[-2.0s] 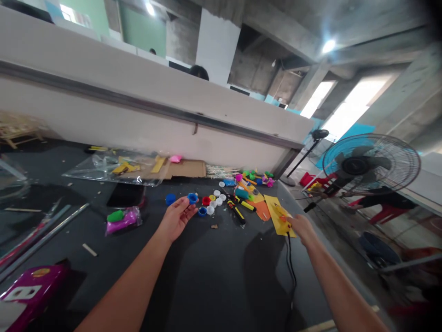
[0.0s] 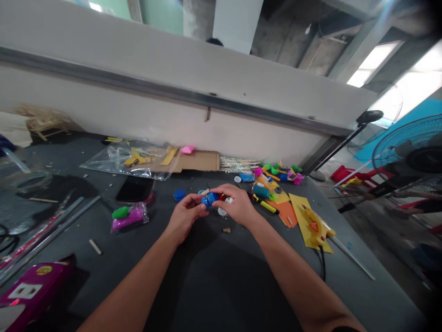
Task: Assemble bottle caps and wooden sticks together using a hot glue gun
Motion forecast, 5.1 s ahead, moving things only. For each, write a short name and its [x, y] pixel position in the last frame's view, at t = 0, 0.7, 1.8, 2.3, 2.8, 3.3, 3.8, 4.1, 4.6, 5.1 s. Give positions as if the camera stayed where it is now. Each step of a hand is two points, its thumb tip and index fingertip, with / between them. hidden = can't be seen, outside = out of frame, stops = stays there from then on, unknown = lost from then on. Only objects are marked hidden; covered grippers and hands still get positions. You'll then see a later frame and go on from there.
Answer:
left hand: [206, 205]/[203, 199] [206, 204]/[203, 198] [207, 205]/[203, 200] [206, 206]/[201, 201] [206, 206]/[201, 201] [203, 200]/[202, 193] [204, 203]/[196, 186] [205, 206]/[197, 184] [206, 207]/[198, 183] [206, 210]/[205, 192]

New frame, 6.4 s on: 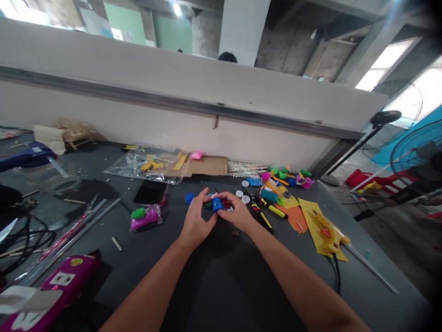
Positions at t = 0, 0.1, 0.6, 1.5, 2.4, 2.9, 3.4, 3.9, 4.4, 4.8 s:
blue bottle cap: [217, 205] [218, 203] [218, 191] [206, 201] [206, 203] [207, 200] stops
blue bottle cap: [218, 203] [219, 202] [218, 189] [206, 199] [207, 201] [208, 198] stops
left hand: [214, 213]/[207, 190] [210, 212]/[204, 189] [175, 202]/[169, 190] [201, 205]/[202, 195] [205, 208]/[205, 200] [204, 206]/[205, 196] [205, 206]/[206, 195] stops
right hand: [219, 212]/[216, 199] [221, 209]/[219, 197] [216, 192]/[214, 189] [205, 208]/[208, 197] [209, 209]/[208, 197] [207, 209]/[209, 197] [210, 208]/[212, 194] stops

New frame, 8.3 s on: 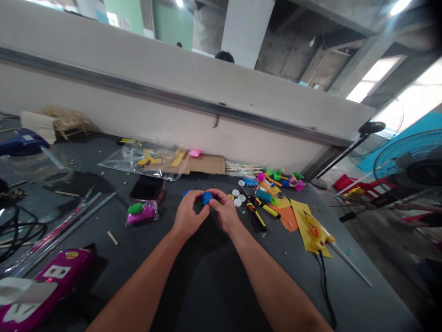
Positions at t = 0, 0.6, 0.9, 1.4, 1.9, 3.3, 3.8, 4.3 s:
left hand: [206, 205]/[205, 194] [204, 202]/[205, 193] [206, 203]/[207, 193] [205, 204]/[205, 193] [206, 205]/[205, 196] [205, 203]/[203, 196] [204, 206]/[204, 197] [168, 190]/[169, 182]
right hand: [208, 202]/[209, 191] [208, 204]/[209, 194] [209, 203]/[210, 194] [208, 203]/[210, 191] [212, 200]/[210, 192] [209, 202]/[209, 194] [208, 204]/[209, 195] [219, 194]/[218, 191]

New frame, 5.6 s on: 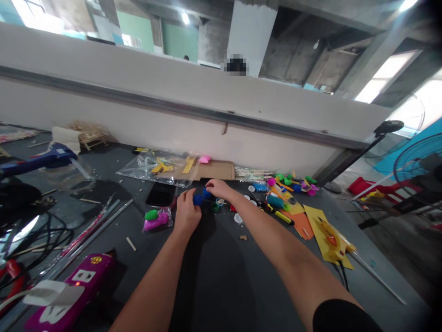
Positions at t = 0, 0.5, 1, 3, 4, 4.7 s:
red bottle cap: [232, 208] [232, 208] [246, 205] hidden [277, 173] [277, 173]
white bottle cap: [247, 197] [247, 197] [247, 197] [247, 197] [239, 194] [269, 184]
white bottle cap: [253, 203] [253, 203] [253, 203] [253, 203] hidden [274, 189]
left hand: [193, 206]/[197, 189] [208, 209]/[217, 198] [221, 217]/[229, 218] stops
right hand: [207, 190]/[204, 188] [240, 203]/[238, 197] [244, 209]/[240, 203] unknown

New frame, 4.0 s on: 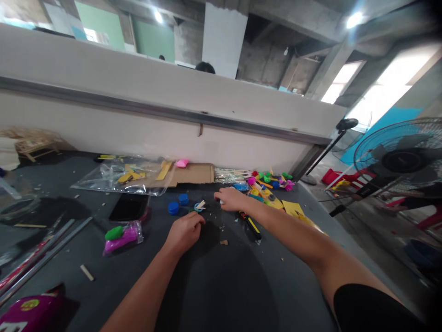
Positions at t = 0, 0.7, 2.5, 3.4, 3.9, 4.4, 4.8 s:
white bottle cap: [218, 198] [246, 185] hidden hidden hidden hidden hidden
left hand: [197, 223]/[204, 225] [197, 222]/[204, 224] [197, 221]/[204, 223] [202, 218]/[201, 221] [197, 214]/[192, 228] [193, 213]/[191, 225] [190, 212]/[190, 222]
right hand: [223, 204]/[217, 199] [242, 180]/[236, 183] [258, 184]/[258, 189] [223, 216]/[218, 214] [212, 286]/[204, 247] [198, 273]/[196, 236] [224, 220]/[217, 208]

